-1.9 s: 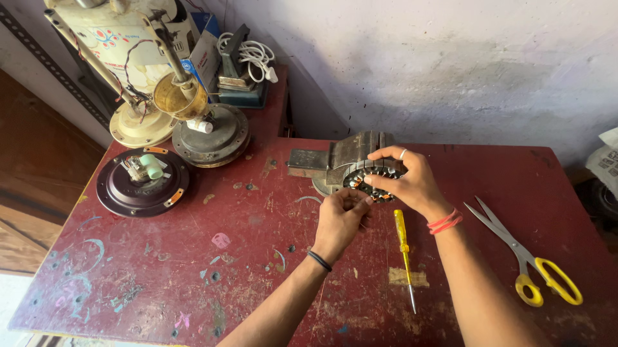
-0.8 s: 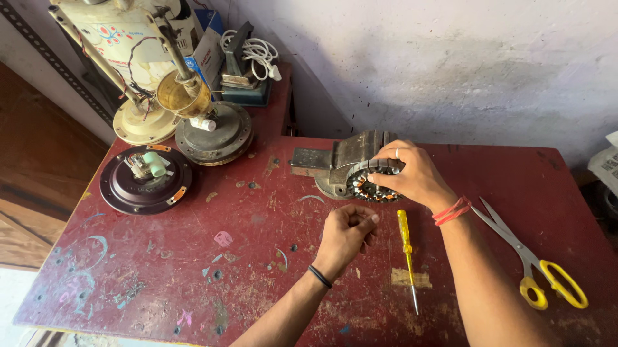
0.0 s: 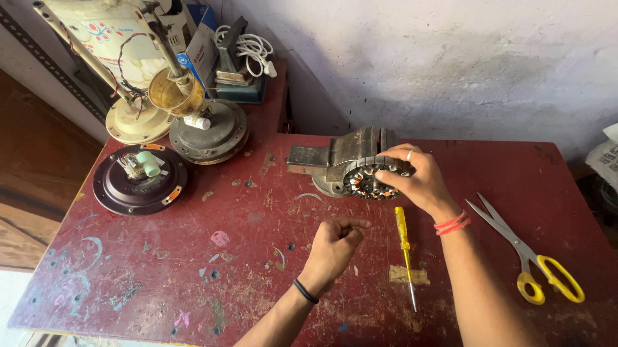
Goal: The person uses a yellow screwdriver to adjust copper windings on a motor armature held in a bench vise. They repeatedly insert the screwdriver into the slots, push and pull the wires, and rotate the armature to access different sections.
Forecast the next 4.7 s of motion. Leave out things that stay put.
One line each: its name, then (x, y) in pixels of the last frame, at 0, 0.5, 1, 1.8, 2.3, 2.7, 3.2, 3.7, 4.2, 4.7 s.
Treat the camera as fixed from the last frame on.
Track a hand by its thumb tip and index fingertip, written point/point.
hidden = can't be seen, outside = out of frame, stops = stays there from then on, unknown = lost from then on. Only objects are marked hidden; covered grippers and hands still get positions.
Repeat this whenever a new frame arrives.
thin copper wire strand: (368, 227) (354, 264) (353, 275) (374, 235) (378, 244) (377, 175) (358, 162) (357, 163) (352, 164) (366, 211)
left hand: (359, 234)/(368, 228) (340, 273)/(352, 268) (341, 288)/(354, 282) (342, 313)/(374, 307) (378, 195)/(379, 185) (370, 177)/(366, 179) (365, 175)/(365, 182) (366, 172)/(368, 179) (366, 172)/(371, 179) (363, 212)/(366, 212)
right hand: (380, 175)/(380, 160) (376, 179)/(382, 153) (379, 178)/(393, 157) (377, 199)/(375, 198) (376, 220)/(375, 217) (394, 171)/(393, 166) (379, 152)/(380, 149) (385, 157)/(377, 158) (375, 173)/(369, 158) (371, 184)/(371, 159)

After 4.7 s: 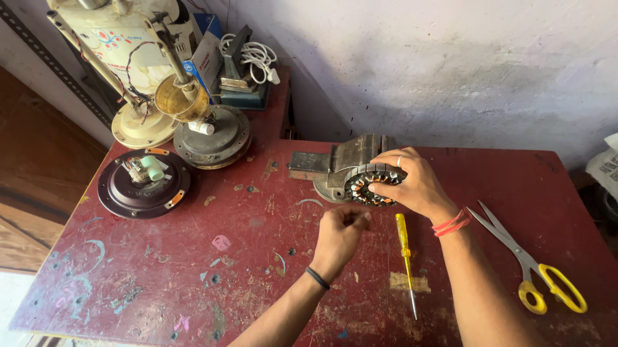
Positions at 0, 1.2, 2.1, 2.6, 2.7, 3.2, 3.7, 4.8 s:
thin copper wire strand: (369, 216) (360, 292) (378, 229) (378, 268) (382, 268) (360, 170) (357, 170) (370, 216)
left hand: (366, 217)/(369, 217) (345, 310)/(359, 309) outside (381, 201)/(382, 187) (382, 198)/(380, 189) (377, 180)/(372, 182) (370, 177)/(376, 191) (368, 216)/(373, 222)
right hand: (373, 189)/(374, 164) (379, 186)/(390, 161) (382, 206)/(379, 202) (378, 225)/(375, 223) (381, 226)/(378, 226) (390, 162)/(392, 158) (377, 157)/(376, 158) (398, 194)/(402, 175)

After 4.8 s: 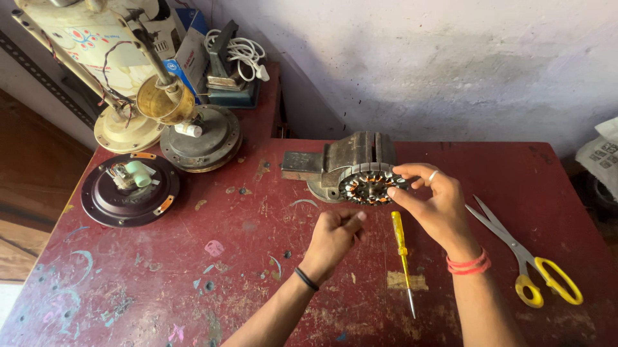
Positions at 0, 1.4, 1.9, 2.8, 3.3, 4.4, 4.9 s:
yellow screwdriver: (403, 255) (403, 255) (403, 255) (465, 216) (436, 203) (464, 223) (426, 249)
thin copper wire strand: (365, 214) (359, 281) (364, 269) (377, 244) stops
left hand: (363, 215)/(368, 220) (349, 299)/(358, 303) (344, 315)/(352, 301) (376, 183)/(381, 159) (362, 181)/(376, 160) (373, 183)/(374, 162) (371, 181)/(371, 166)
right hand: (392, 192)/(395, 172) (373, 183)/(383, 157) (374, 189)/(389, 155) (443, 243)/(438, 240) (397, 190)/(397, 184) (449, 230)/(449, 228) (420, 250)/(429, 255)

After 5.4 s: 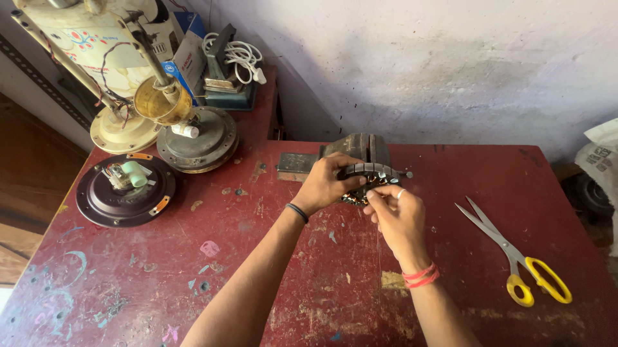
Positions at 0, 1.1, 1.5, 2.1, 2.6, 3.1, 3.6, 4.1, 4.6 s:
yellow screwdriver: hidden (409, 247) (409, 225) stops
thin copper wire strand: (378, 236) (367, 238) (367, 238) (364, 220) (360, 247) (369, 250) (362, 230) (369, 217) (358, 220)
left hand: (363, 181)/(360, 166) (363, 184)/(363, 169) (364, 184)/(363, 170) (365, 181)/(363, 168) (365, 189)/(371, 178) (369, 200)/(369, 189) (366, 196)/(365, 185) (365, 192)/(372, 167) (362, 179)/(360, 163)
right hand: (369, 193)/(368, 194) (404, 266)/(415, 264) (396, 219)/(397, 225) (366, 220)/(363, 216) (361, 249)/(358, 248) (370, 247)/(366, 247) (376, 196)/(376, 195) (370, 200)/(367, 196) (372, 179)/(375, 172)

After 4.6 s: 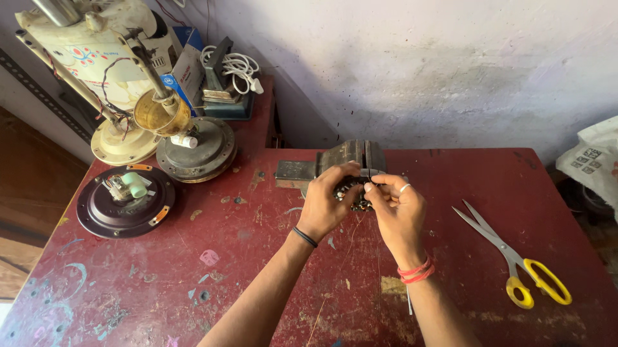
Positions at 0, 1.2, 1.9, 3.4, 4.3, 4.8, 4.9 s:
round motor armature with copper windings: (363, 189) (362, 189) (366, 190) (356, 201) (354, 197) stops
yellow screwdriver: (409, 303) (409, 303) (409, 303) (409, 303) (366, 246) (390, 179) (386, 178)
thin copper wire strand: (356, 227) (360, 223) (369, 223) (352, 259) (349, 242) stops
left hand: (359, 186)/(356, 171) (352, 190)/(358, 170) (351, 190)/(359, 173) (352, 204)/(350, 182) (350, 198)/(349, 175) (351, 198)/(352, 179) (351, 198)/(352, 180)
right hand: (369, 186)/(371, 179) (376, 181)/(379, 178) (369, 224)/(370, 223) (354, 291)/(359, 292) (397, 279)/(399, 278) (374, 173)/(375, 173) (373, 179)/(373, 177)

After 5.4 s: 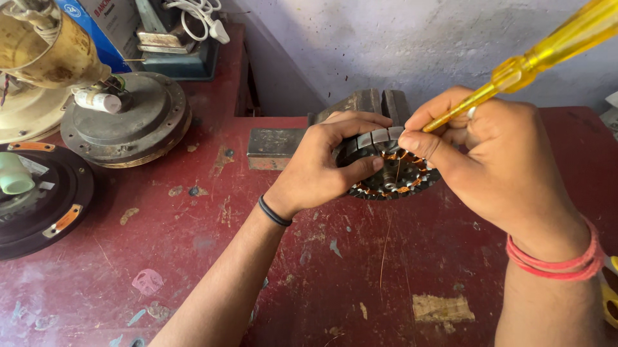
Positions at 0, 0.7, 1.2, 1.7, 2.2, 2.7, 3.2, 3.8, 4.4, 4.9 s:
yellow screwdriver: (507, 79) (466, 68) (452, 68) (448, 83) (431, 73) (508, 74) (517, 204) (494, 214) (501, 210) (488, 213)
right hand: (409, 138)/(413, 131) (393, 136)/(395, 103) (402, 117)/(400, 103) (398, 126)/(397, 126) (392, 123)/(393, 119) (436, 119)/(437, 110) (435, 175)/(441, 164) (428, 181)/(432, 167) (431, 178)/(438, 167) (417, 176)/(426, 170)

